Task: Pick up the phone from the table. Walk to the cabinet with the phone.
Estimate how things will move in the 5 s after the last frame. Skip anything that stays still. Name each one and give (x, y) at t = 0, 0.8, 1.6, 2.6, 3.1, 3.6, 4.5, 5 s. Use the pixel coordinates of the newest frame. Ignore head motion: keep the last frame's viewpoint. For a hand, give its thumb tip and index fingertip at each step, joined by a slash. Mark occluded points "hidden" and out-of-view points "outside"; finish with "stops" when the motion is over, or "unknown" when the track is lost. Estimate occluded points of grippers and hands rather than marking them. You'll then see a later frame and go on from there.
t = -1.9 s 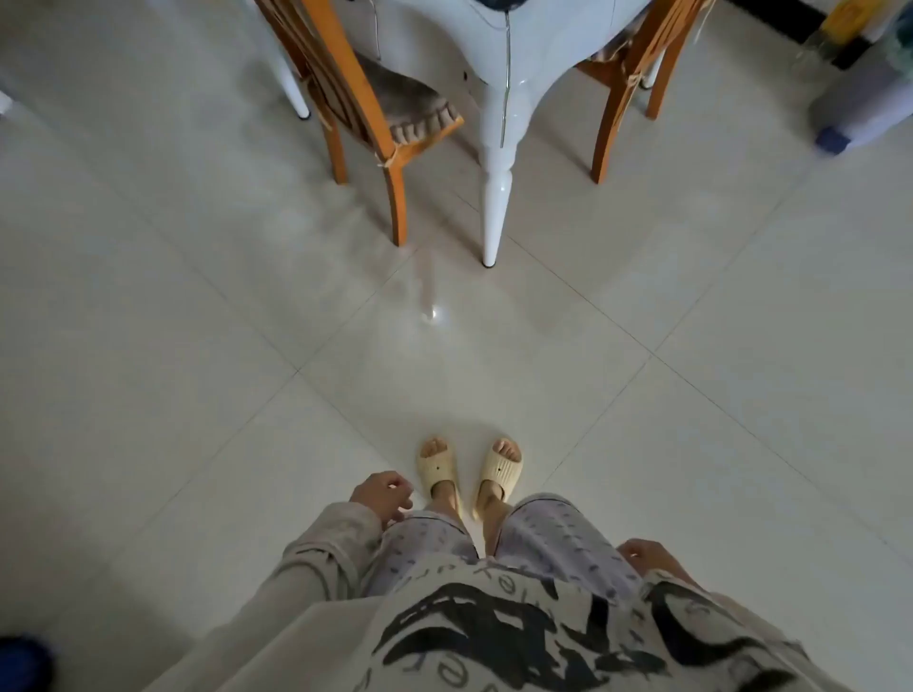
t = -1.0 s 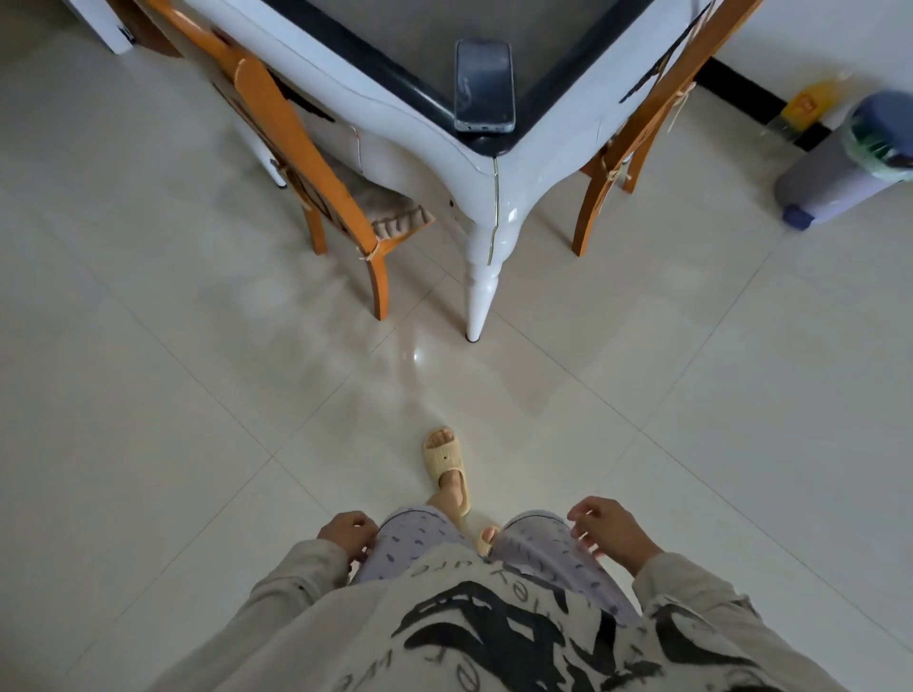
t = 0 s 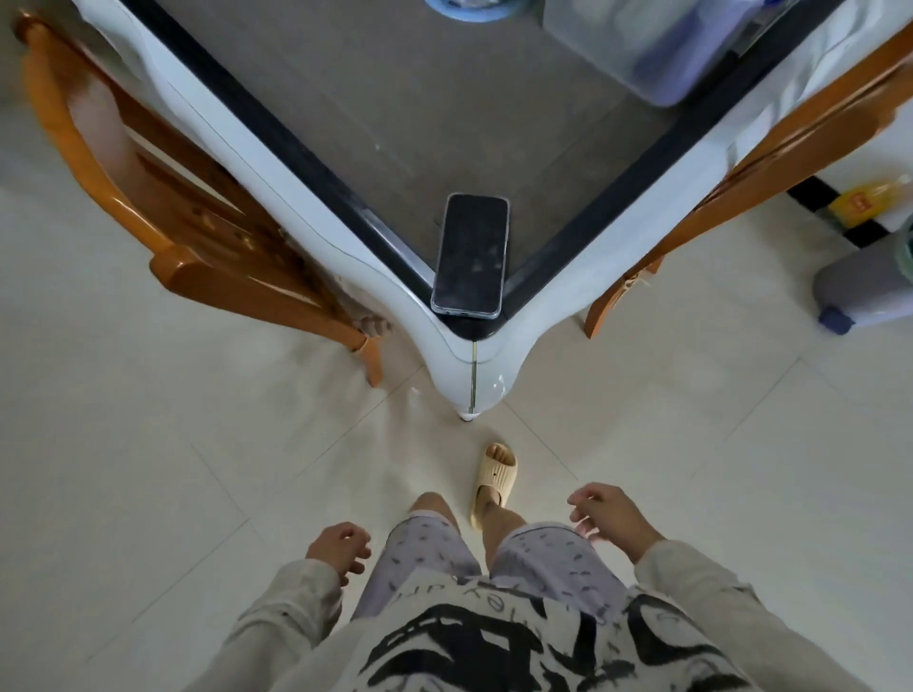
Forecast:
black smartphone: (472, 255) (472, 255) (456, 265) (425, 468) (573, 516) (721, 649) outside outside
left hand: (362, 541)/(369, 549) (457, 261)/(439, 250) (464, 271)/(445, 253) (427, 479)/(444, 442) (584, 534)/(614, 514) (751, 691)/(760, 651) outside outside
right hand: (582, 503)/(571, 507) (596, 485)/(594, 492) (624, 500)/(613, 506) (608, 613)/(598, 610) outside outside outside outside

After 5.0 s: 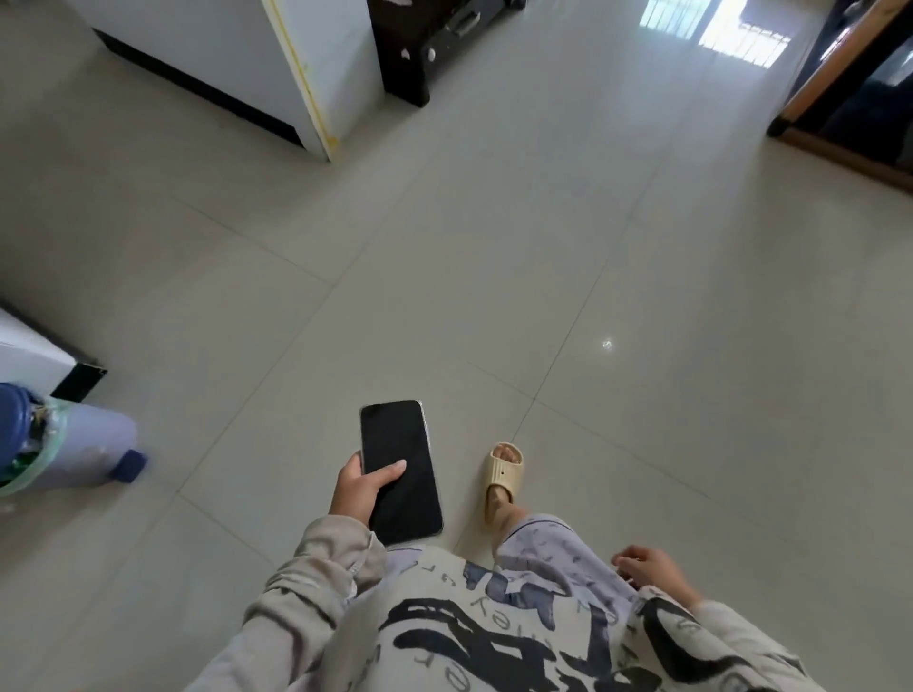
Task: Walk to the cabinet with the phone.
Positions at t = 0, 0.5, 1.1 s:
black smartphone: (401, 471) (443, 331) (512, 78)
left hand: (404, 465)/(397, 456) (445, 323)/(436, 318) (515, 78)/(513, 66)
right hand: (623, 567)/(612, 572) (617, 291)/(608, 290) (673, 211)/(659, 219)

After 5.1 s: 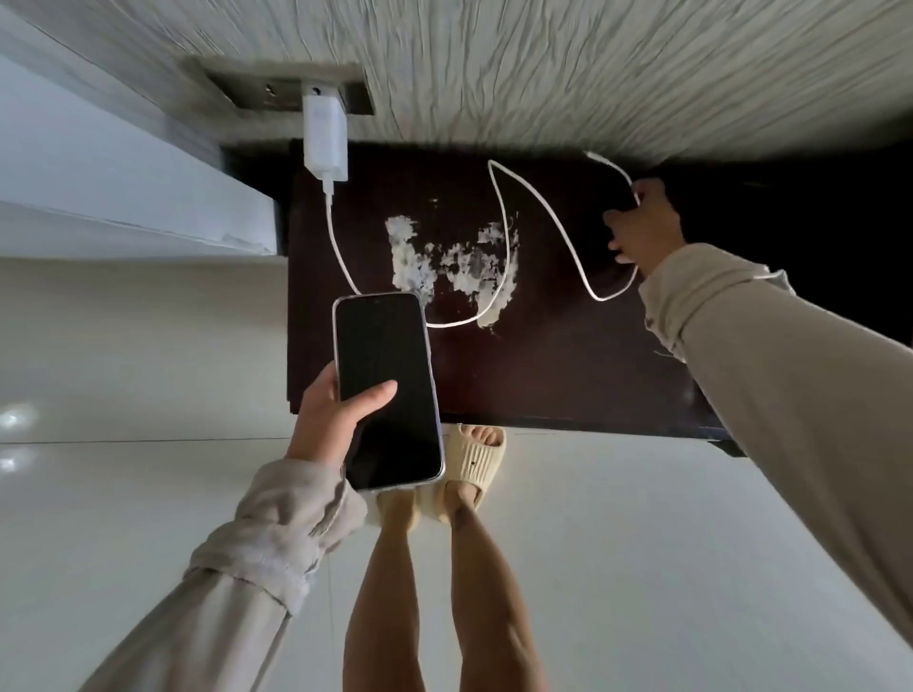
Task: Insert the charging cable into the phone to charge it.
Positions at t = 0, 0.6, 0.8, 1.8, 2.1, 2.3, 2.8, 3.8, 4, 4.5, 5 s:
black smartphone: (388, 391) (405, 386) (405, 396) (412, 329) (381, 334) (369, 321) (378, 281) (423, 384) (433, 385) (440, 385) (432, 349)
white charging cable: (499, 193) (499, 193) (475, 211) (578, 371) (556, 390) (562, 389) (559, 388) (410, 600) (408, 600) (406, 610) (494, 562)
left hand: (395, 384)/(390, 359) (411, 377)/(406, 346) (412, 385)/(408, 358) (410, 315)/(416, 312) (377, 322)/(370, 316) (370, 306)/(364, 301) (400, 280)/(374, 230) (296, 331)/(405, 358) (314, 334)/(414, 360) (329, 342)/(422, 367) (326, 318)/(417, 335)
right hand: (609, 215)/(613, 200) (636, 185)/(633, 186) (625, 236)/(619, 240) (539, 524)/(534, 609) (505, 522)/(486, 600) (493, 526)/(473, 606) (449, 570)/(435, 653) (438, 614)/(414, 604) (432, 615)/(406, 609) (432, 616)/(417, 662) (520, 568)/(505, 558)

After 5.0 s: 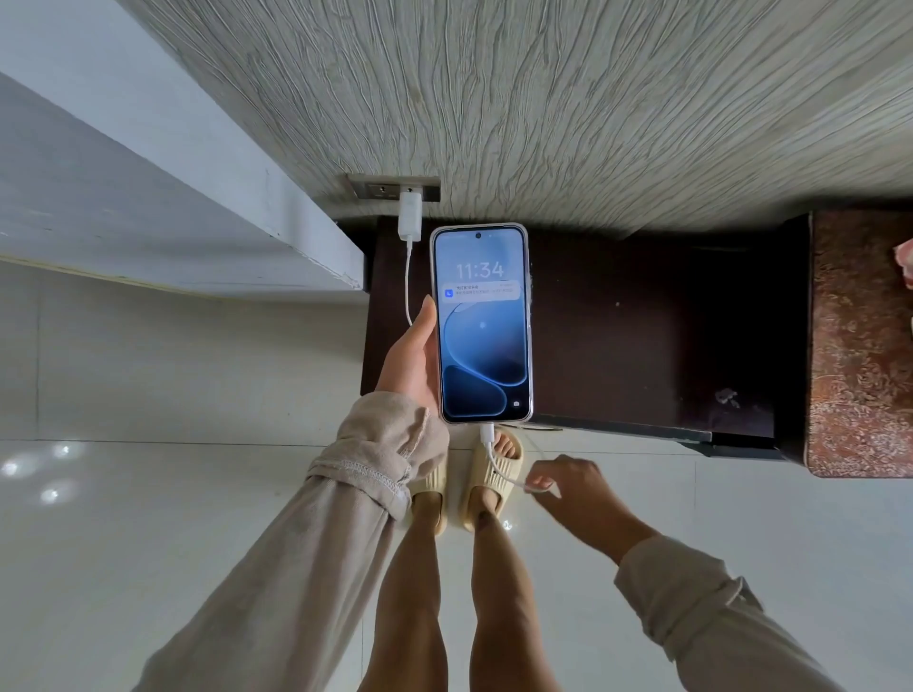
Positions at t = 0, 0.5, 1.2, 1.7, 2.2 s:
black smartphone: (482, 322) (490, 339) (476, 352) stops
white charging cable: (514, 479) (534, 329) (503, 350) stops
left hand: (428, 305)/(475, 314) (454, 315)/(482, 332) (452, 329)/(466, 347) (445, 326)/(455, 348) (442, 330)/(456, 344)
right hand: (530, 478)/(521, 478) (598, 417)/(589, 405) (564, 434)/(557, 418) (568, 436)/(562, 410) (549, 426)/(548, 417)

